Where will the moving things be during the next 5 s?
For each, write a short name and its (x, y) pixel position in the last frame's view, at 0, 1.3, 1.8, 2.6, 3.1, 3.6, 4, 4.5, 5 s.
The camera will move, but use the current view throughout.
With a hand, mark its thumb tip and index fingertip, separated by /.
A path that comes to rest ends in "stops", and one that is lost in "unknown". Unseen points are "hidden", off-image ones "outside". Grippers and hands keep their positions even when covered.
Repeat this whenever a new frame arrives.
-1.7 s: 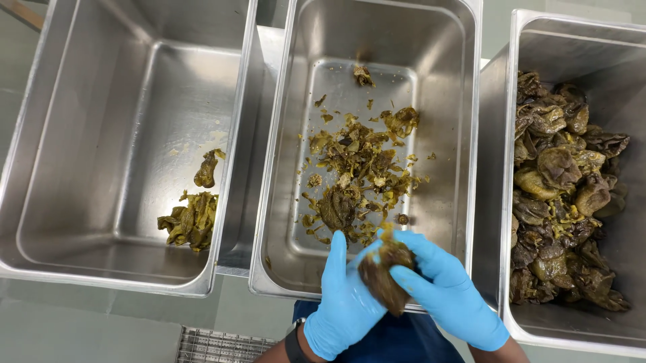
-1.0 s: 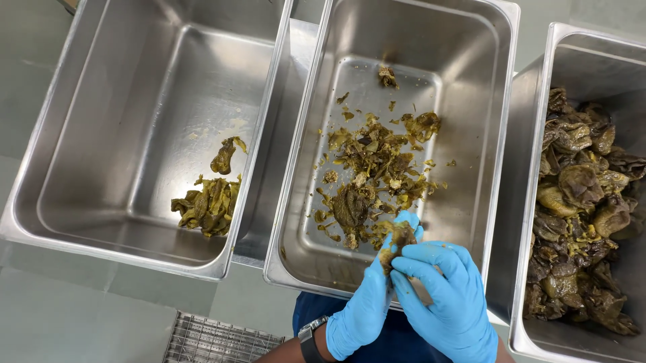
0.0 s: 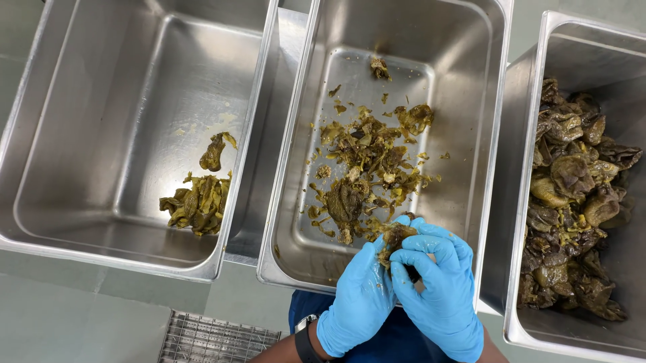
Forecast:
roasted green pepper: (398, 247) (400, 251) (400, 248) (410, 249) (407, 248) (408, 247) (404, 240) (400, 238) (409, 240)
left hand: (369, 241)/(405, 221) (376, 259)/(404, 226) (386, 267)/(400, 224) (403, 279)/(411, 221) (394, 271)/(408, 218) (394, 269)/(407, 225) (383, 260)/(396, 212) (380, 272)/(395, 220) (401, 289)/(407, 248)
right hand: (395, 267)/(397, 258) (411, 272)/(416, 256) (406, 268)/(406, 257) (406, 274)/(407, 261) (415, 269)/(419, 259) (418, 267)/(420, 258) (423, 273)/(432, 249) (397, 268)/(402, 244) (397, 261)/(407, 250)

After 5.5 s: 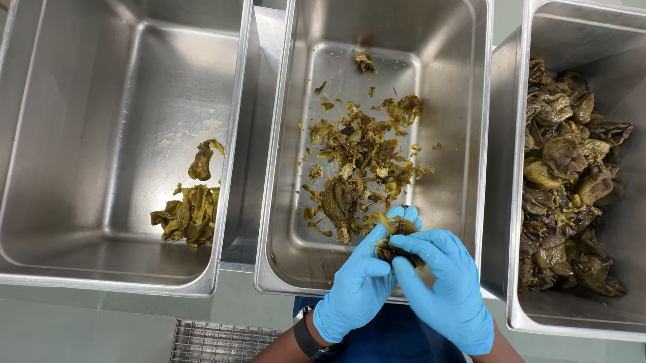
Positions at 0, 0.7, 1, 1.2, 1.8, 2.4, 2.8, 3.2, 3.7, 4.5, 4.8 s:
roasted green pepper: (399, 237) (401, 233) (404, 235) (404, 234) (405, 234) (405, 242) (402, 240) (423, 254) (398, 252) (401, 246) (401, 246)
left hand: (382, 267)/(405, 214) (383, 251)/(403, 214) (395, 249)/(404, 220) (390, 248)/(396, 216) (388, 247)/(393, 215) (382, 241)/(388, 212) (384, 253)/(393, 213) (388, 256)/(400, 221) (363, 235)/(409, 223) (395, 291)/(409, 214) (403, 283)/(408, 218)
right hand: (395, 264)/(397, 239) (401, 254)/(400, 236) (401, 256)/(399, 241) (407, 252)/(406, 237) (402, 254)/(406, 242) (433, 255)/(429, 246) (425, 256)/(411, 236) (445, 269)/(449, 254) (421, 254)/(428, 218) (429, 257)/(432, 235) (416, 259)/(421, 243)

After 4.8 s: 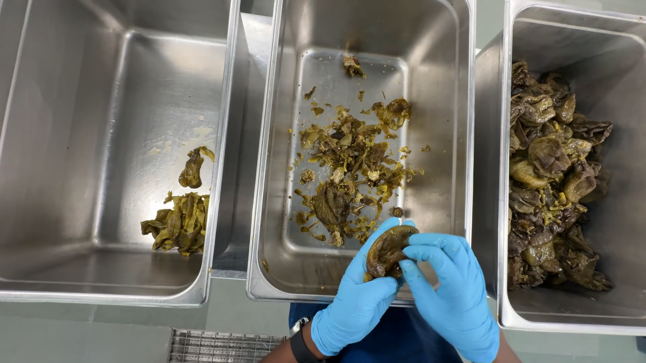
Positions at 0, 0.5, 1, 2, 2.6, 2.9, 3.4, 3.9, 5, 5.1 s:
roasted green pepper: (389, 252) (390, 247) (393, 245) (393, 244) (397, 241) (399, 239) (398, 241) (400, 240) (392, 235) (390, 236)
left hand: (392, 289)/(394, 223) (397, 266)/(395, 223) (396, 259)/(398, 223) (404, 254)/(401, 222) (403, 255)/(404, 224) (403, 254)/(402, 224) (405, 255)/(403, 224) (406, 256)/(406, 226) (397, 246)/(402, 226) (396, 243)/(399, 227)
right hand: (403, 264)/(408, 248) (405, 261)/(408, 242) (416, 251)/(421, 229) (419, 257)/(427, 236) (428, 237)/(434, 215) (439, 231)/(443, 207) (430, 239)/(436, 214) (438, 234)/(442, 214) (413, 244)/(423, 208) (411, 247)/(420, 209)

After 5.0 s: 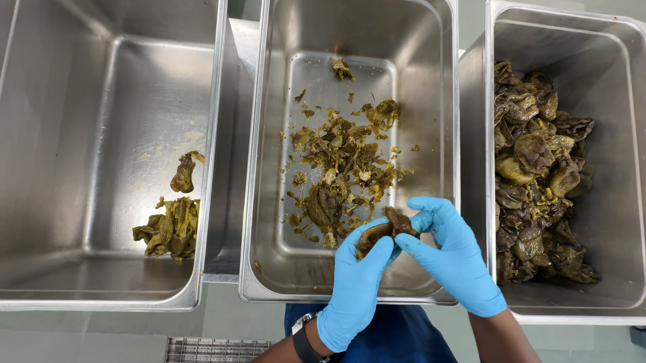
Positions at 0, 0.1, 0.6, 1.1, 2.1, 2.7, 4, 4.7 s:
roasted green pepper: (382, 233) (379, 233) (379, 232) (371, 234) (371, 231) (349, 224) (371, 231) (389, 257)
strip of brown pepper skin: hidden hidden hidden (427, 223) (449, 216) (408, 208) hidden hidden
left hand: (386, 243)/(391, 223) (385, 240)/(388, 225) (381, 240)/(383, 224) (377, 238)/(379, 225) (366, 242)/(374, 219) (327, 233)/(349, 207) (342, 228)/(374, 214) (377, 245)/(404, 243)
right hand: (402, 241)/(411, 206) (400, 243)/(408, 206) (416, 237)/(421, 214) (445, 230)/(445, 201) (469, 221)/(471, 198) (434, 203)/(434, 180) (416, 226)/(404, 210) (410, 254)/(398, 240)

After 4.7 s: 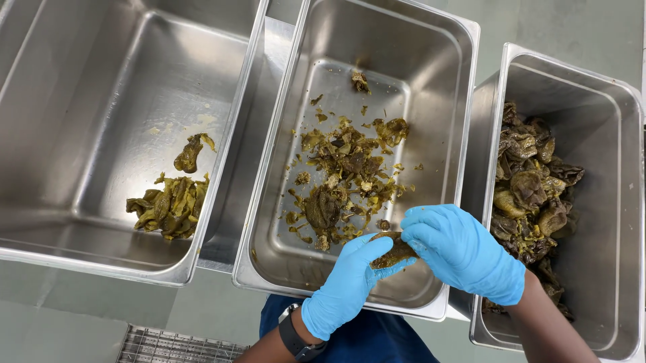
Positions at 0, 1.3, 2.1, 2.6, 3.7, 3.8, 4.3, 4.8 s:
roasted green pepper: (393, 250) (397, 246) (404, 254) (406, 237) (389, 223) (388, 224) (388, 221) (395, 228)
left hand: (383, 236)/(408, 240) (380, 231)/(410, 236) (390, 236)/(415, 241) (362, 219)/(396, 226) (347, 217)/(392, 206) (344, 216)/(391, 205) (344, 223)/(390, 209) (391, 247)/(401, 220)
right hand: (412, 250)/(406, 233) (429, 229)/(418, 216) (412, 254)/(401, 234) (418, 240)/(412, 232) (399, 273)/(405, 250) (408, 269)/(399, 257) (390, 257)/(401, 238) (410, 242)/(408, 233)

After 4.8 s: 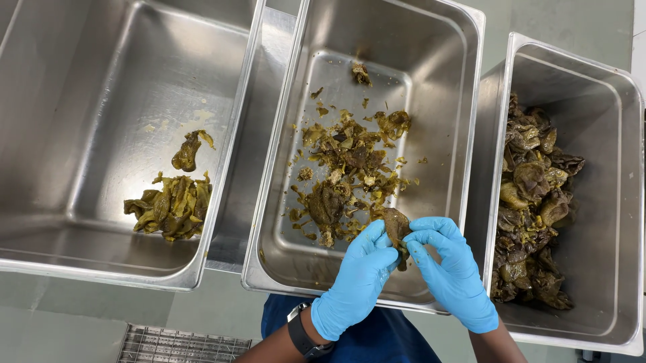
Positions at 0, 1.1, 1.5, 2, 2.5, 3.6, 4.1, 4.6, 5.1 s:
roasted green pepper: (397, 231) (392, 225) (388, 227) (386, 219) (384, 221) (384, 221) (386, 222) (389, 222) (395, 218)
left hand: (394, 252)/(403, 224) (394, 253)/(403, 224) (389, 246)/(394, 217) (388, 246)/(389, 214) (382, 240)/(381, 214) (396, 242)/(387, 220) (390, 243)/(385, 217) (395, 243)/(387, 218) (399, 240)/(384, 214)
right hand: (412, 245)/(409, 235) (403, 247)/(406, 236) (411, 253)/(417, 239) (400, 243)/(407, 234) (395, 251)/(408, 236) (407, 247)/(411, 238) (406, 248)/(414, 235) (420, 237)/(423, 228) (416, 249)/(427, 229)

